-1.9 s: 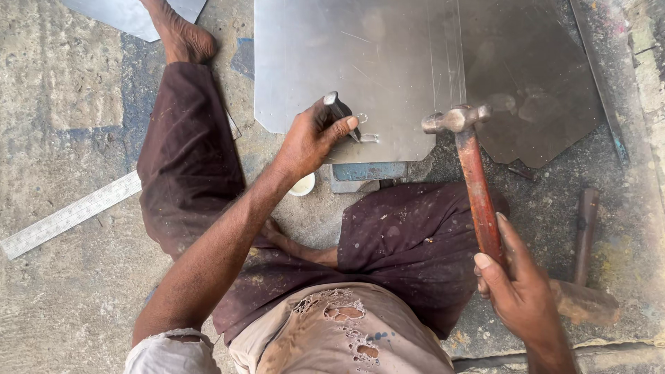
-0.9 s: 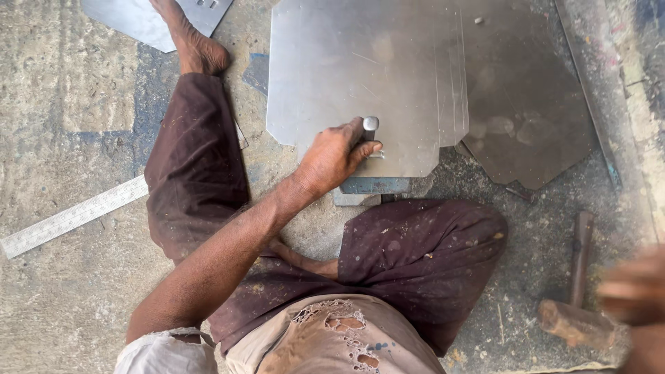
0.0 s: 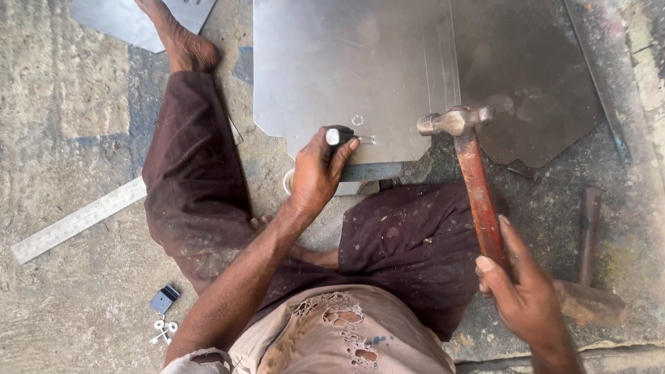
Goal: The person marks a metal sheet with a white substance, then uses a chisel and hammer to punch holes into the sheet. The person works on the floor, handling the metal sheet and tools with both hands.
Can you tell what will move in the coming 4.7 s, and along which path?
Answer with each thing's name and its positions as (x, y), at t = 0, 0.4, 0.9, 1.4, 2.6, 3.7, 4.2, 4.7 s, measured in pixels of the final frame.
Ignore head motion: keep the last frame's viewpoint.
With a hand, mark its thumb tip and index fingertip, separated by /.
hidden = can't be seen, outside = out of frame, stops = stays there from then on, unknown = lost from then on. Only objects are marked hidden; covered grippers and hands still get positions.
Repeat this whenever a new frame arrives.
ball-peen hammer with red handle: (477, 189) (471, 191) (484, 188) (497, 184) hidden (490, 188) (482, 180) (449, 163)
short steel chisel: (339, 138) (345, 142) (360, 129) (342, 123) (369, 134) (357, 116) (364, 114) (365, 110)
left hand: (354, 143)/(343, 138) (358, 145)/(345, 136) (368, 138)/(354, 125) (358, 131)/(350, 121) (382, 143)/(367, 133) (370, 118)/(359, 119) (379, 125)/(365, 123) (378, 119)/(367, 117)
right hand: (486, 267)/(502, 223) (479, 272)/(497, 225) (511, 254)/(514, 234) (499, 261)/(521, 218) (533, 269)/(543, 245) (494, 265)/(514, 222) (508, 263)/(524, 218) (492, 231)/(496, 181)

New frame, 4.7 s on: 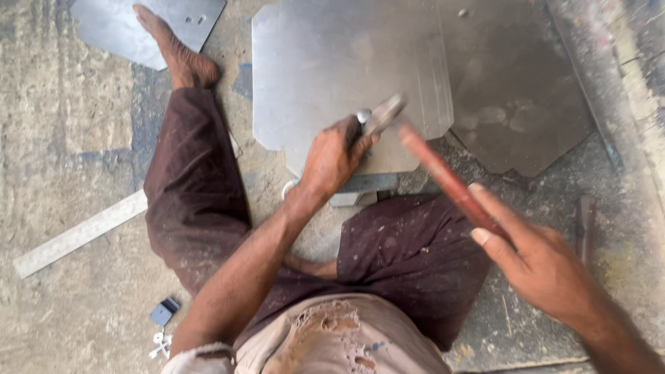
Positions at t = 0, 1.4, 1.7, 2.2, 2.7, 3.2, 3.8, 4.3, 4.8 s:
ball-peen hammer with red handle: (442, 175) (476, 222) (474, 221) (474, 220) (476, 223) (481, 225) (480, 226) (479, 227) (505, 239)
short steel chisel: (362, 125) (284, 134) (213, 156) (287, 183) (289, 204) (293, 224) (298, 225) (208, 201) (359, 131)
shiny metal sheet with notched corners: (352, 73) (352, 73) (352, 73) (348, 77) (344, 98) (346, 116) (348, 115) (347, 120) (347, 120)
left hand: (374, 133)/(363, 131) (284, 140)/(285, 132) (226, 152)/(226, 150) (294, 165)/(299, 171) (307, 193)/(303, 195) (311, 214)/(308, 212) (317, 212)/(313, 216) (197, 195)/(218, 192) (367, 152)/(364, 143)
right hand: (485, 239)/(487, 191) (459, 263)/(479, 237) (458, 261)/(477, 235) (458, 261)/(477, 237) (459, 262)/(479, 237) (461, 264)/(482, 240) (461, 264)/(481, 238) (460, 265)/(481, 239) (475, 281)/(507, 250)

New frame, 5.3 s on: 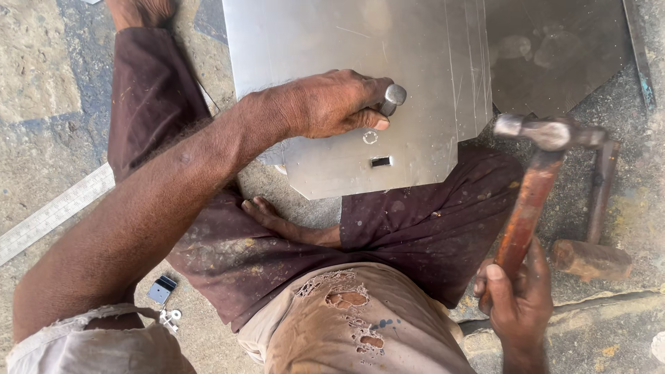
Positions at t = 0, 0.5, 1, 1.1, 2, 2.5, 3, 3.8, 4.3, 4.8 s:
ball-peen hammer with red handle: (528, 206) (512, 204) (508, 201) (505, 200) (488, 201) (480, 177) (466, 172) outside outside outside
short steel chisel: (390, 103) (392, 106) (393, 107) (393, 108) (394, 113) (388, 122) (386, 115) (383, 110) (379, 107) (374, 104)
left hand: (385, 126)/(384, 107) (386, 128)/(382, 110) (385, 128)/(381, 110) (386, 130)/(381, 112) (385, 133)/(383, 113) (383, 142)/(389, 113) (384, 136)/(386, 116) (380, 134)/(376, 106) (381, 129)/(368, 111) (377, 123)/(366, 97)
right hand: (493, 267)/(522, 227) (486, 272)/(511, 230) (488, 278)/(517, 235) (488, 279)/(517, 236) (484, 282)/(511, 238) (521, 271)/(532, 235) (516, 255)/(526, 221) (578, 260)/(630, 197) (602, 253)/(636, 202) (587, 241)/(625, 180)

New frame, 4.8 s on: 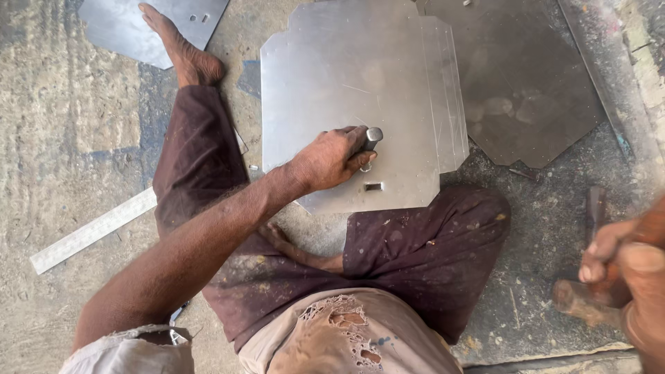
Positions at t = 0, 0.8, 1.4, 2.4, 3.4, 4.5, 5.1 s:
ball-peen hammer with red handle: (634, 255) (501, 142) (637, 248) (441, 184) (488, 194) (462, 141) (635, 245)
short steel chisel: (371, 141) (361, 141) (357, 140) (348, 137) (352, 132) (358, 138) (357, 137)
left hand: (373, 156)/(365, 137) (366, 155)/(353, 149) (364, 154)/(353, 148) (360, 149)/(353, 148) (365, 147)/(355, 149) (369, 155)/(355, 151) (369, 154)/(355, 153)
right hand: (547, 252)/(570, 199) (529, 241)/(536, 193) (541, 225)/(562, 164) (488, 260)/(483, 209) (525, 266)/(527, 218) (508, 225)/(507, 170) (537, 208)/(555, 143)

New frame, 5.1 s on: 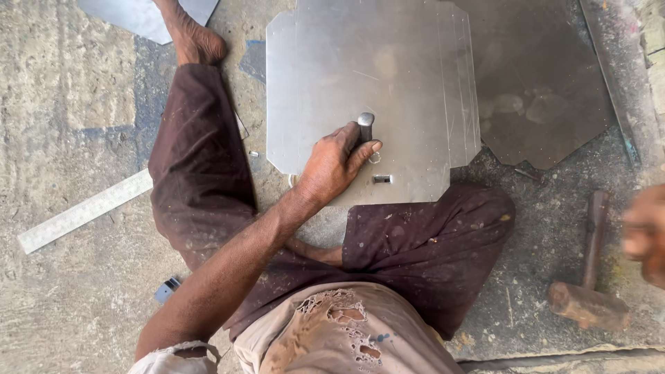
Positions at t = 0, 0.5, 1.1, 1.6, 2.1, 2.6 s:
ball-peen hammer with red handle: (656, 260) (650, 265) (439, 164) (436, 164) (460, 154) (453, 164)
short steel chisel: (366, 129) (363, 131) (366, 141) (365, 143) (363, 143) (353, 137)
right hand: (554, 215)/(579, 148) (559, 221)/(561, 178) (496, 230)/(500, 170) (508, 233)/(506, 190) (510, 233)/(517, 176) (504, 248)/(509, 188)

